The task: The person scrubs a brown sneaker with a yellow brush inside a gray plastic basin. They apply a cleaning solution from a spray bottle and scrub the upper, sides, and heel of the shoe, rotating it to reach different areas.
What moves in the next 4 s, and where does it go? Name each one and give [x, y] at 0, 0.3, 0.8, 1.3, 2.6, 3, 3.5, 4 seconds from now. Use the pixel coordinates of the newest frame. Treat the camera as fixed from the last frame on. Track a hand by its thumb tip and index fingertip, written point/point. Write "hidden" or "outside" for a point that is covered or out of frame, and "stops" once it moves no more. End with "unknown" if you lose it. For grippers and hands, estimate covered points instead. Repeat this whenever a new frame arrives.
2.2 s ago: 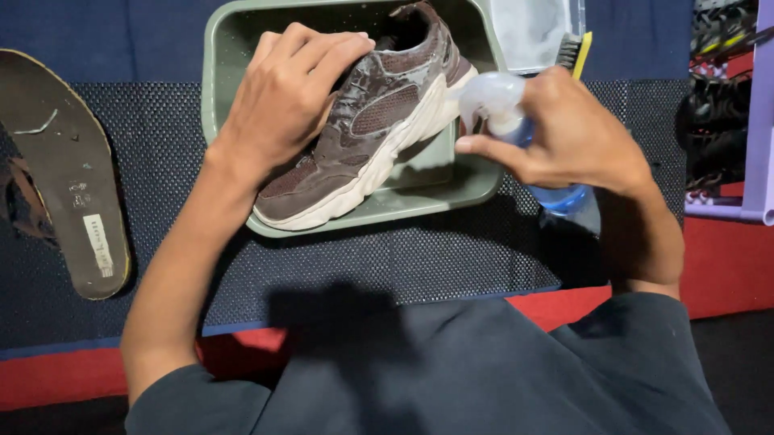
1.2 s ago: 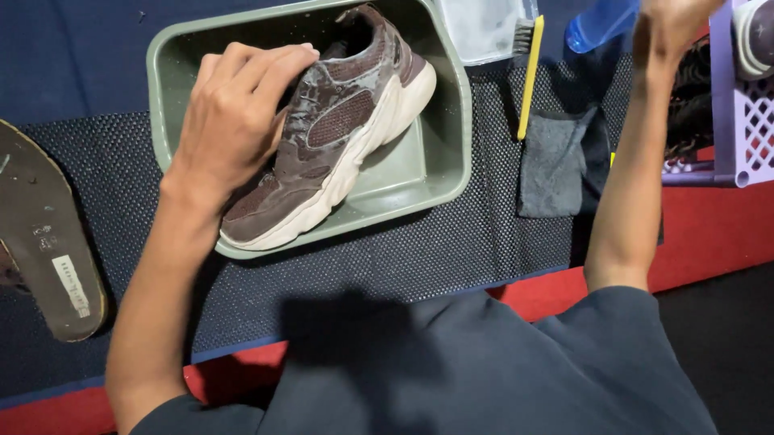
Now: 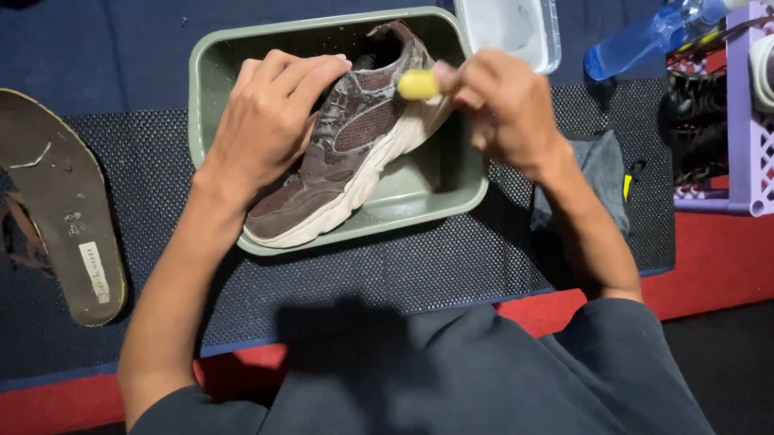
yellow brush: [445, 83] [469, 49] [465, 41] [451, 43] [467, 88] [471, 91] [475, 76] [470, 57]
left hand: [313, 86]/[342, 60] [310, 86]/[341, 59] [312, 86]/[341, 60] [312, 89]/[340, 59] [300, 85]/[337, 58] [296, 90]/[337, 58] [303, 85]/[338, 60] [298, 90]/[341, 59]
right hand: [464, 69]/[472, 79] [474, 57]/[475, 71] [468, 62]/[463, 68] [475, 49]/[462, 47] [473, 81]/[476, 89] [484, 91]/[481, 93] [491, 85]/[485, 85] [473, 65]/[478, 78]

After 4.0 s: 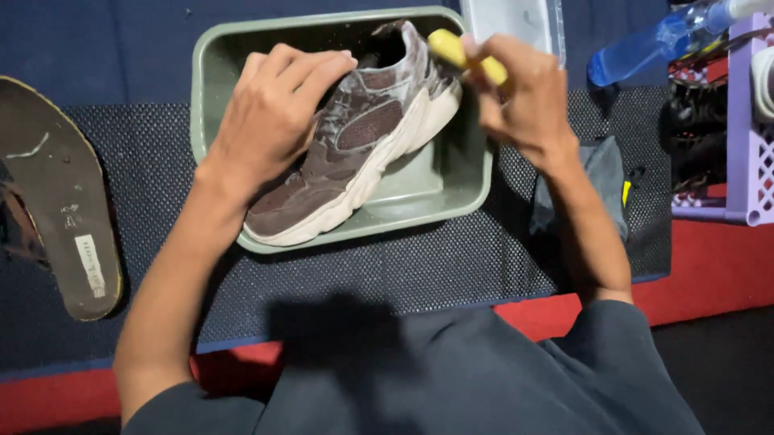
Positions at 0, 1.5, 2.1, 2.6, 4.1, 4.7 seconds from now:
yellow brush: [476, 60] [425, 73] [413, 90] [410, 68] [440, 93] [453, 87]
left hand: [302, 89]/[346, 60] [345, 95]/[343, 69] [336, 90]/[343, 72] [335, 93]/[340, 68] [335, 89]/[342, 65] [331, 88]/[340, 62]
right hand: [477, 68]/[481, 82] [444, 112]/[427, 105] [412, 96]/[408, 85] [406, 81]/[405, 80] [433, 110]/[433, 117] [429, 99]/[421, 111]

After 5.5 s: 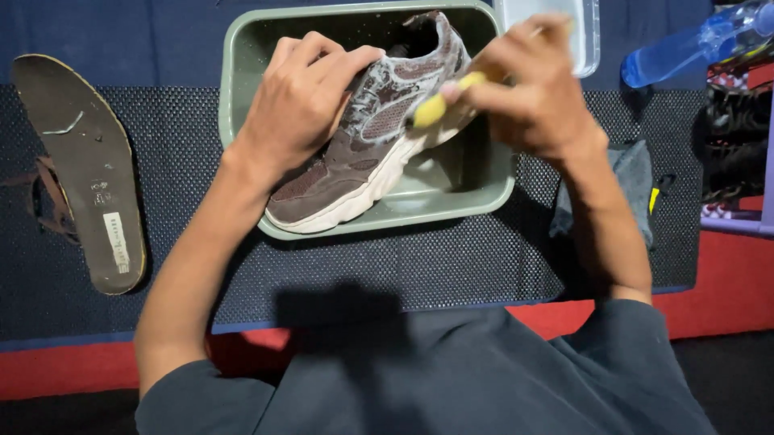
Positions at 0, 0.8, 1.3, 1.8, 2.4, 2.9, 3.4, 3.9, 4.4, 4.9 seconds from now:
yellow brush: [474, 82] [446, 100] [430, 97] [396, 127] [406, 146] [447, 110] [468, 93] [465, 110] [481, 82] [465, 88]
left hand: [361, 76]/[373, 51] [361, 78]/[373, 52] [367, 86]/[373, 55] [365, 90]/[370, 64] [368, 93]/[364, 83] [368, 91]/[362, 86] [361, 88]/[353, 87] [358, 87]/[350, 88] stops
right hand: [454, 88]/[441, 101] [430, 104]/[430, 110] [401, 120]/[403, 125] [374, 114]/[367, 121] [395, 134]/[386, 137] [441, 118]/[416, 126] [438, 111]/[438, 118] [462, 101]/[443, 109] [469, 84]/[453, 96] [432, 96]/[438, 100]

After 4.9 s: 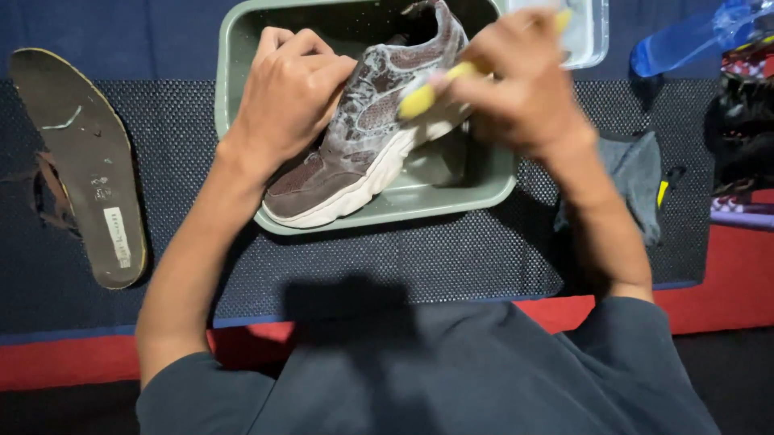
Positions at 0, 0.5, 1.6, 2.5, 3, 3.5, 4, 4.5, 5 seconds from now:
yellow brush: [464, 73] [427, 101] [445, 109] [517, 50] [523, 29] [520, 40] [517, 13] [507, 43] [514, 5]
left hand: [350, 73]/[341, 77] [348, 73]/[345, 72] [348, 75]/[350, 74] [359, 77]/[347, 74] [359, 75]/[348, 71] [355, 72]/[354, 63] [354, 70]/[372, 29] [353, 69]/[381, 35] [350, 70]/[373, 30]
right hand: [430, 82]/[437, 86] [414, 96]/[415, 94] [448, 90]/[450, 99] [544, 45]/[511, 49] [544, 52]/[505, 50] [534, 50]/[500, 39] [517, 35]/[509, 35] [513, 33]/[506, 38] [524, 34]/[511, 30]

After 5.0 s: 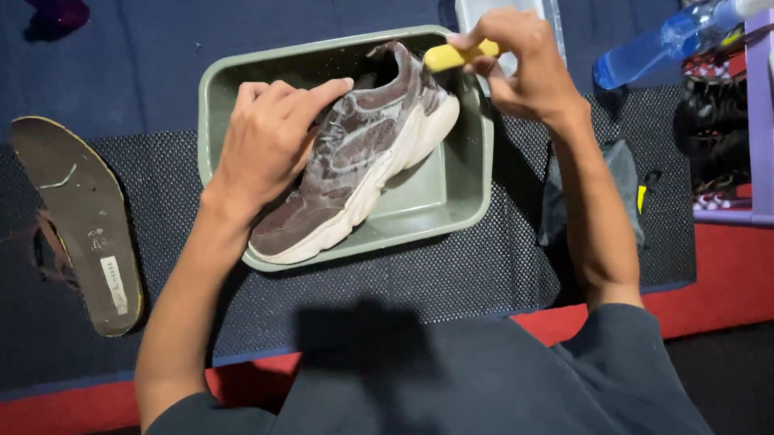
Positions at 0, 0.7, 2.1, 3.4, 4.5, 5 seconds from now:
brown sneaker with white sole: [356, 160] [357, 166] [356, 164] [350, 163] [342, 178] [347, 166]
yellow brush: [472, 51] [470, 82] [469, 71] [423, 91] [375, 155] [402, 152]
left hand: [326, 118]/[343, 84] [328, 119]/[344, 85] [321, 117]/[344, 85] [330, 120]/[335, 101] [326, 118]/[340, 101] [330, 114]/[343, 99]
right hand: [484, 74]/[472, 72] [466, 75]/[469, 81] [459, 79]/[458, 72] [457, 119]/[419, 117] [403, 147]/[382, 132] [412, 143]/[411, 148]

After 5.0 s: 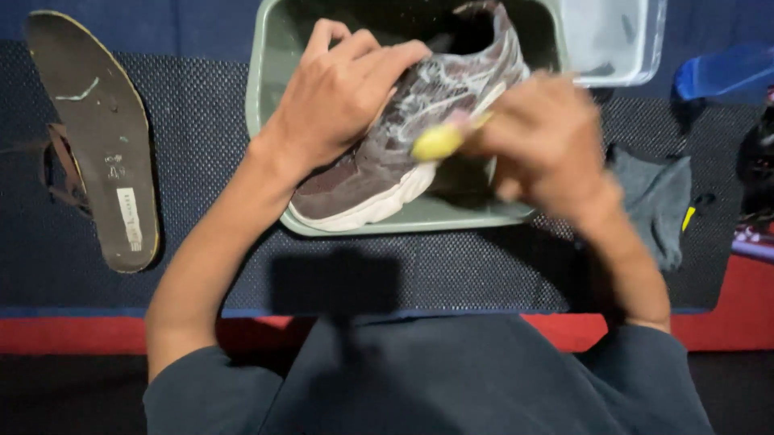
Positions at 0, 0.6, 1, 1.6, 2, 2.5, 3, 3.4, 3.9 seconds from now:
yellow brush: [472, 126] [497, 133] [503, 110] [530, 92] [553, 71] [569, 76] [556, 97] [591, 58] [636, 50]
left hand: [399, 66]/[418, 51] [392, 70]/[417, 43] [390, 73]/[419, 44] [392, 72]/[415, 47] [401, 75]/[418, 46] [395, 69]/[416, 43] [396, 71]/[415, 44] [383, 76]/[409, 37] [461, 33]/[491, 19]
right hand: [486, 118]/[482, 123] [494, 136]/[486, 126] [488, 122]/[483, 130] [504, 107]/[510, 118] [558, 92]/[546, 95] [582, 68]/[553, 72] [565, 87]/[543, 77] [584, 73]/[575, 48] [597, 57]/[623, 35]

